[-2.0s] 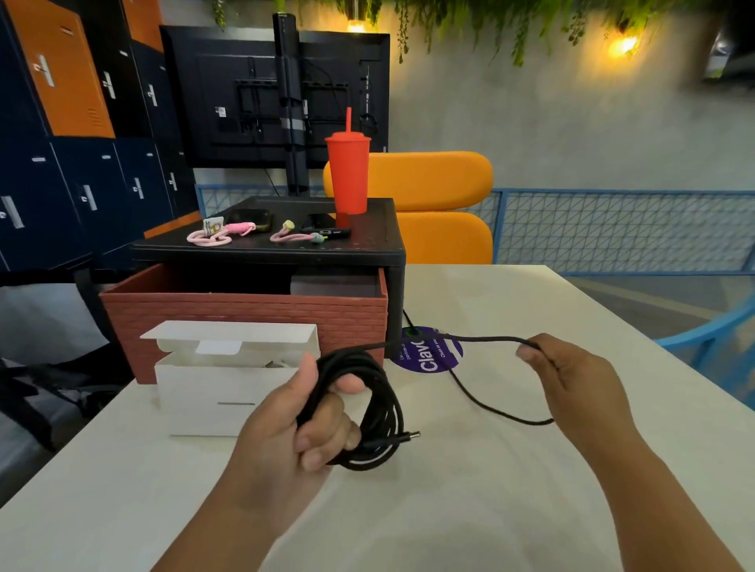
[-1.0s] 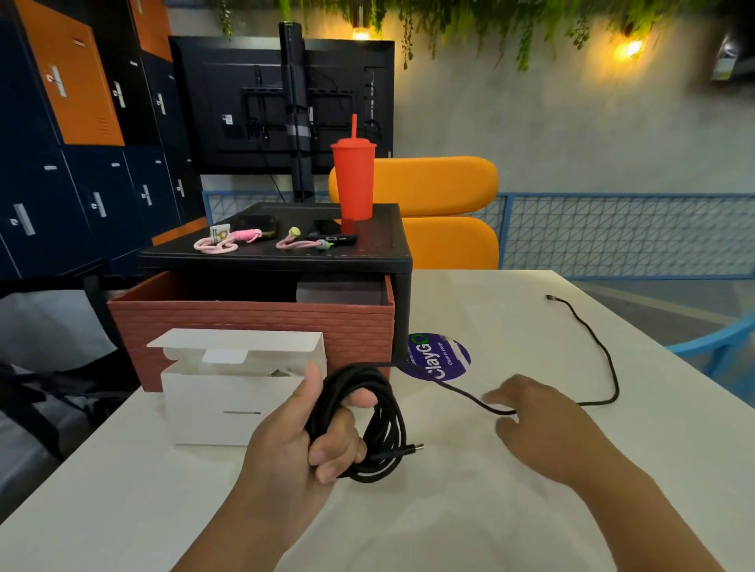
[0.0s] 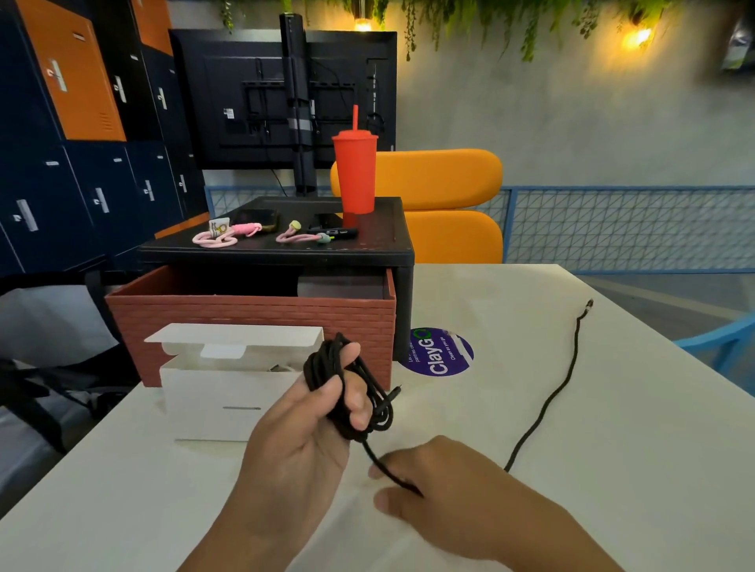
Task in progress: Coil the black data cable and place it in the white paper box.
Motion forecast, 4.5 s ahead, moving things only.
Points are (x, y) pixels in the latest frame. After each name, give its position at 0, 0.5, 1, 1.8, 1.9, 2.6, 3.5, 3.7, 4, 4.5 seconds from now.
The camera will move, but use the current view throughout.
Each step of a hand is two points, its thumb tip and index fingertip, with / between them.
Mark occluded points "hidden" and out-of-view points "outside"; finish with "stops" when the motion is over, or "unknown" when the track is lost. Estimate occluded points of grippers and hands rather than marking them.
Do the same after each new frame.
black data cable: (352, 389) (389, 430) (409, 461) (355, 405) (356, 401) (378, 405) (372, 417) (379, 421) (388, 436) (380, 418)
left hand: (366, 401)/(369, 358) (407, 430)/(417, 438) (389, 412)/(420, 450) (311, 360)/(320, 399) (301, 359)/(318, 394) (393, 418)/(411, 402) (326, 380)/(345, 417) (335, 384)/(351, 420) (338, 357)/(388, 409) (313, 372)/(355, 412)
right hand: (365, 480)/(368, 468) (388, 476)/(398, 474) (431, 393)/(399, 437) (435, 378)/(459, 414) (433, 397)/(462, 428) (366, 492)/(401, 492) (441, 380)/(443, 393) (452, 366)/(444, 385) (449, 366)/(442, 383) (426, 475)/(364, 396)

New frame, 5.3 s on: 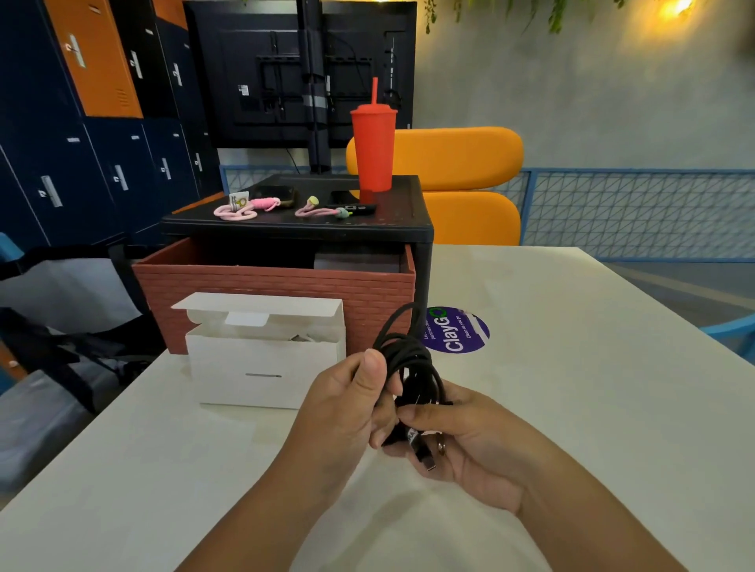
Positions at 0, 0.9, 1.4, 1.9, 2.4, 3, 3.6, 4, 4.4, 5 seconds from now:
black data cable: (410, 383) (384, 349) (410, 378) (404, 380) (392, 375) (398, 384) (398, 397) (385, 434) (444, 348) (417, 378)
white paper box: (265, 353) (265, 353) (265, 353) (265, 353) (265, 353) (265, 353) (271, 359) (358, 370) (434, 419) (445, 418)
left hand: (380, 359)/(401, 395) (337, 323)/(375, 362) (359, 334)/(385, 376) (366, 335)/(386, 368) (350, 339)/(374, 364) (375, 342)/(363, 373) (226, 328)/(226, 341) (353, 346)/(316, 328) (414, 378)/(369, 338) (424, 412)/(382, 338)
right hand: (388, 423)/(382, 398) (398, 389)/(390, 346) (418, 363)/(401, 363) (393, 389)/(400, 367) (392, 393)/(384, 366) (406, 391)/(402, 347) (412, 401)/(399, 351) (398, 432)/(375, 377) (452, 350)/(451, 297) (424, 374)/(416, 318)

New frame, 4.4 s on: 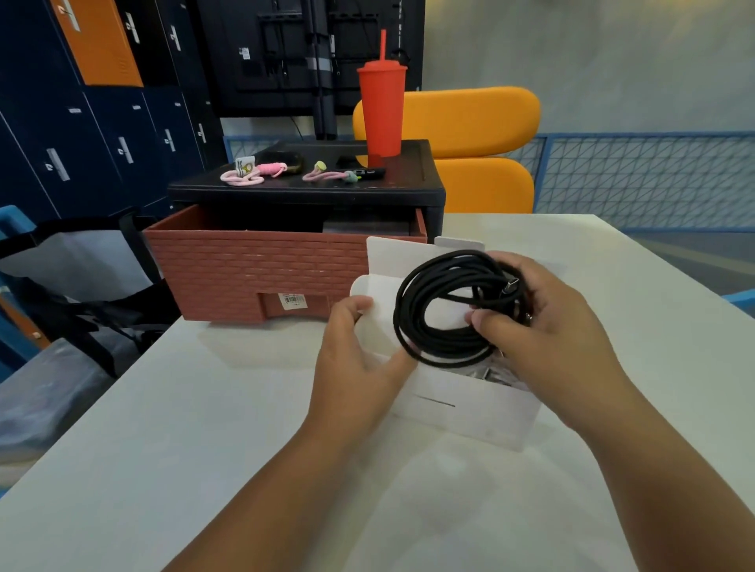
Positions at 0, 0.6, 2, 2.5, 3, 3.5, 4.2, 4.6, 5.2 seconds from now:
black data cable: (458, 307) (430, 338) (389, 339) (385, 337) hidden hidden hidden hidden hidden
white paper box: (446, 377) (458, 376) (427, 373) (428, 370) (426, 383) (433, 384) (434, 389) (466, 403) (550, 369)
left hand: (426, 338)/(381, 300) (437, 368)/(395, 298) (368, 334)/(388, 333) (384, 344)/(354, 303) (441, 415)/(401, 322) (439, 430)/(420, 326) (450, 437)/(440, 336) (473, 440)/(471, 345) (572, 385)/(540, 301)
right hand: (466, 310)/(466, 254) (438, 334)/(429, 279) (455, 337)/(474, 305) (470, 330)/(490, 285) (427, 357)/(457, 313) (434, 361)/(452, 333) (443, 358)/(462, 345) (473, 374)/(483, 353) (566, 310)/(557, 305)

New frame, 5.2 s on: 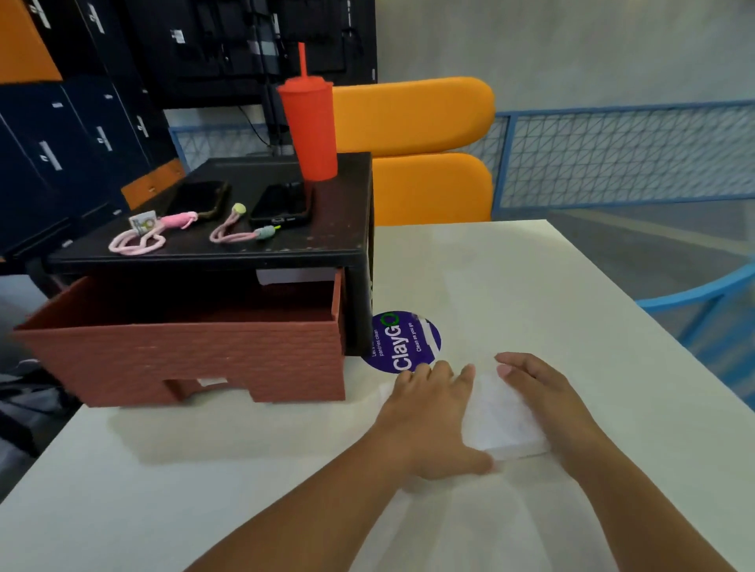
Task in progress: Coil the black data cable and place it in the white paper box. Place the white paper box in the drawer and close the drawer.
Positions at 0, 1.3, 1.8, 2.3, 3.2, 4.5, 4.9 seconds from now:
white paper box: (490, 415) (491, 409) (440, 414) (440, 414) (440, 414) (216, 365) (256, 366)
red-brown plastic drawer: (195, 342) (205, 331) (225, 346) (219, 373) (162, 430) (205, 454) (205, 454)
left hand: (500, 454)/(473, 355) (314, 313)/(327, 287) (235, 320)/(254, 320) (207, 363)/(232, 367) (178, 475)/(230, 428) (160, 333)/(163, 316) (243, 385)/(217, 355)
right hand: (498, 365)/(491, 358) (410, 439)/(388, 351) (349, 238)/(365, 216) (316, 249)/(333, 229) (484, 453)/(464, 346) (253, 254)/(285, 217) (324, 235)/(360, 217)

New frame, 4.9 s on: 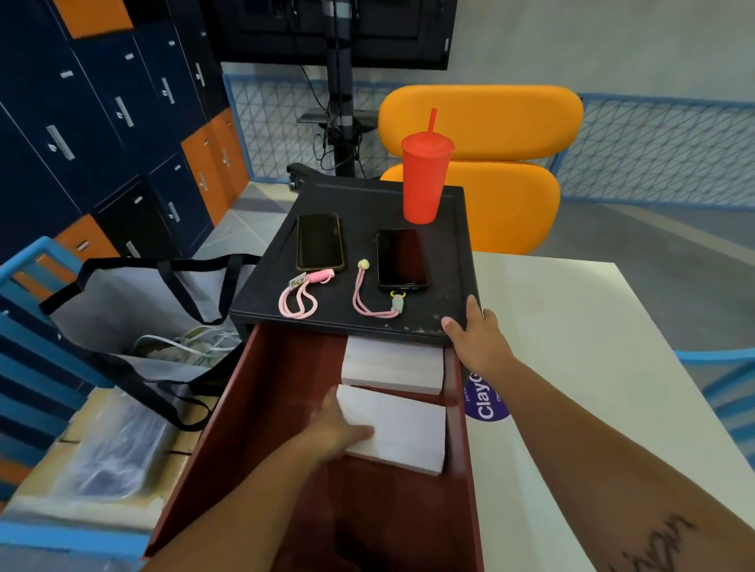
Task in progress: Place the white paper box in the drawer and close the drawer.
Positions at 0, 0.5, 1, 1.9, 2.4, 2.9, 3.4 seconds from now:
white paper box: (392, 427) (404, 401) (410, 394) (410, 394) hidden hidden hidden
red-brown plastic drawer: (330, 472) (330, 472) (330, 472) (344, 417) (354, 382) (356, 367) (361, 360)
left hand: (374, 432)/(340, 391) (393, 433)/(347, 355) (401, 452)/(384, 362) (367, 471)/(388, 417) (373, 384)/(341, 309) (370, 356)/(351, 320) (359, 333)/(349, 318)
right hand: (445, 316)/(470, 294) (447, 316)/(473, 291) (448, 313)/(475, 289) (444, 317)/(477, 293) (442, 333)/(441, 305) (428, 371)/(443, 309) (443, 357)/(440, 314)

